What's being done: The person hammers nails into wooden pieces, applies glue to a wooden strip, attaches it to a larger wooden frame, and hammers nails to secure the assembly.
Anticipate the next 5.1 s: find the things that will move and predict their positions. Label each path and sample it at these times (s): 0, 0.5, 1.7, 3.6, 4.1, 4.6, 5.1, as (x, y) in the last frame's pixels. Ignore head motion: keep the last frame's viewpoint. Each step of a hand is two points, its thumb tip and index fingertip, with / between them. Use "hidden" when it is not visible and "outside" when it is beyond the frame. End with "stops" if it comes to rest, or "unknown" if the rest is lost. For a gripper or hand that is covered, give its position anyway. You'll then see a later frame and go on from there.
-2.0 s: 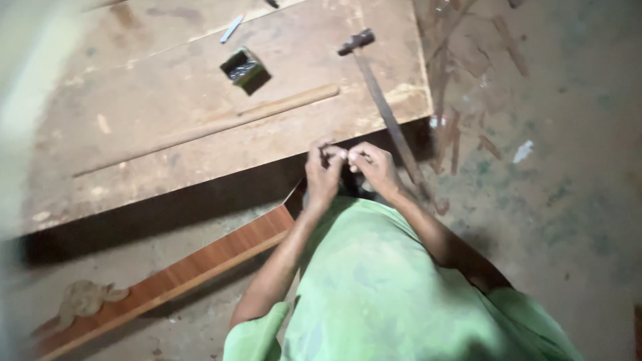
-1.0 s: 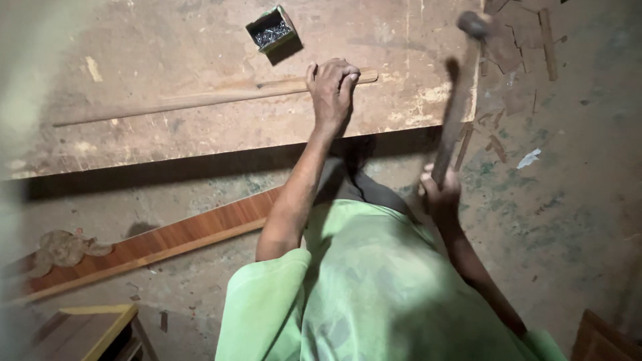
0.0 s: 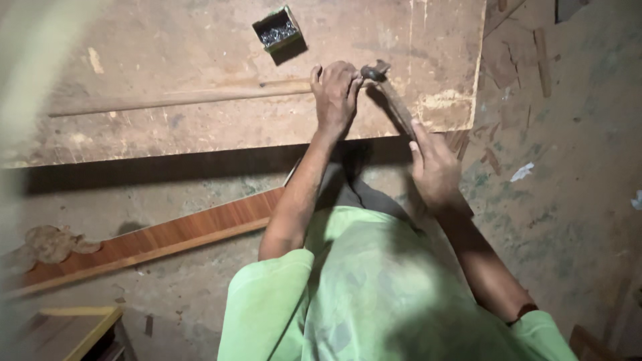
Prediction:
wooden-handled hammer: (406, 120) (404, 122) (449, 130) (415, 151) stops
long thin wooden strip: (216, 95) (217, 95) (273, 89) stops
left hand: (359, 81)/(356, 73) (360, 80)/(358, 74) (382, 64)/(384, 46) (303, 76)/(301, 82) (301, 119)/(303, 109) (325, 84)/(326, 79) (325, 83)/(325, 81)
right hand: (412, 144)/(413, 120) (412, 146)/(412, 120) (441, 161)/(457, 140) (416, 172)/(426, 155) (413, 170)/(423, 151) (414, 175)/(425, 156) (414, 175)/(425, 156)

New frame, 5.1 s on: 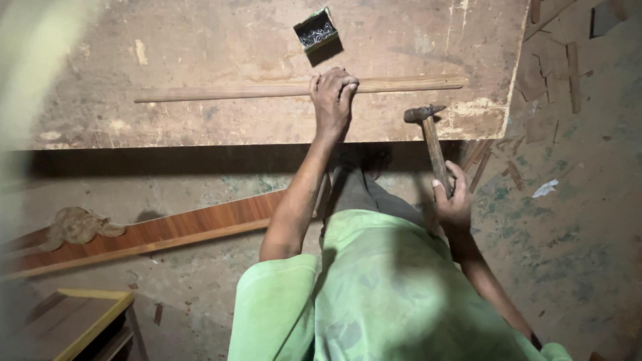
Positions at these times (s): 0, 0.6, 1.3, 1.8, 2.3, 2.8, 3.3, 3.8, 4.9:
wooden-handled hammer: (435, 156) (403, 119) (401, 120) (409, 111) (428, 130) (441, 152) (437, 146) (441, 145) (451, 161)
long thin wooden strip: (301, 90) (298, 89) (297, 89) (297, 90) (302, 87) (364, 91) (364, 91) (364, 91) (372, 89)
left hand: (354, 86)/(354, 84) (357, 85)/(354, 79) (349, 81)/(348, 65) (349, 80)/(347, 63) (369, 85)/(364, 83) (328, 55)/(329, 37) (293, 28)/(302, 24) (308, 19)/(309, 15) (335, 92)/(336, 85)
right hand: (436, 183)/(449, 164) (414, 143)/(412, 119) (416, 141)/(413, 117) (425, 137)/(419, 112) (433, 154)/(437, 133) (441, 175)/(452, 156) (436, 170)/(447, 152) (440, 167)/(453, 148) (450, 185)/(461, 165)

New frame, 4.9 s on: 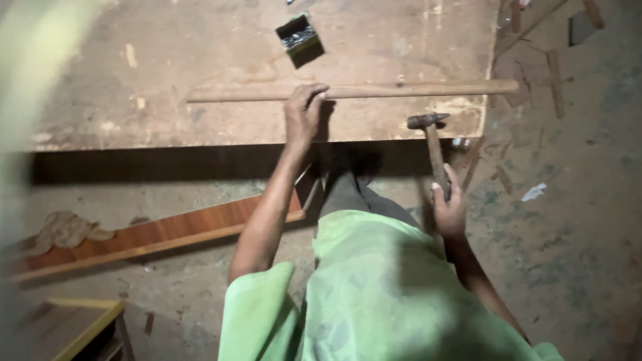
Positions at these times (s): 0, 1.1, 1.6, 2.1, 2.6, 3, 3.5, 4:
wooden-handled hammer: (436, 162) (412, 136) (387, 121) (381, 123) (380, 120) (407, 126) (429, 126) (436, 145)
long thin wooden strip: (355, 91) (352, 92) (352, 92) (353, 91) (354, 90) (352, 90) (418, 92) (431, 90)
left hand: (321, 95)/(323, 89) (340, 92)/(338, 91) (341, 93)/(337, 88) (330, 89)/(325, 73) (328, 86)/(323, 70) (307, 98)/(303, 85) (364, 105)/(361, 90) (305, 26)/(309, 23)
right hand: (435, 186)/(446, 166) (420, 161)/(424, 140) (400, 143)/(395, 119) (397, 142)/(396, 121) (391, 144)/(392, 122) (405, 145)/(412, 127) (430, 154)/(441, 133) (435, 173)/(449, 154)

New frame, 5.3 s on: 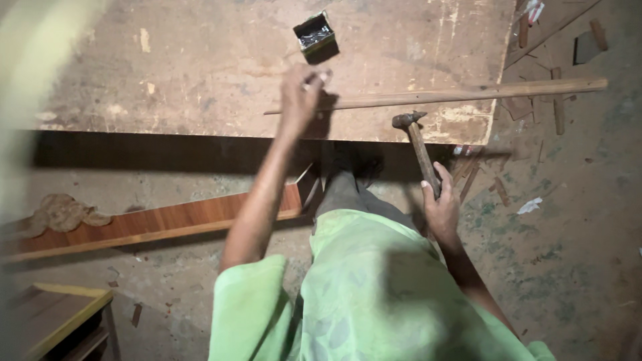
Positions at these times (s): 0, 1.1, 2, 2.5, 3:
wooden-handled hammer: (423, 160) (424, 158) (396, 133) (401, 131) (404, 129)
left hand: (323, 76)/(327, 72) (349, 100)/(349, 98) (352, 100)/(350, 95) (353, 99)/(351, 94) (343, 95)/(343, 81)
right hand: (424, 183)/(437, 164) (427, 182)/(441, 162) (406, 152)/(406, 130) (410, 151)/(409, 130) (413, 149)/(416, 129)

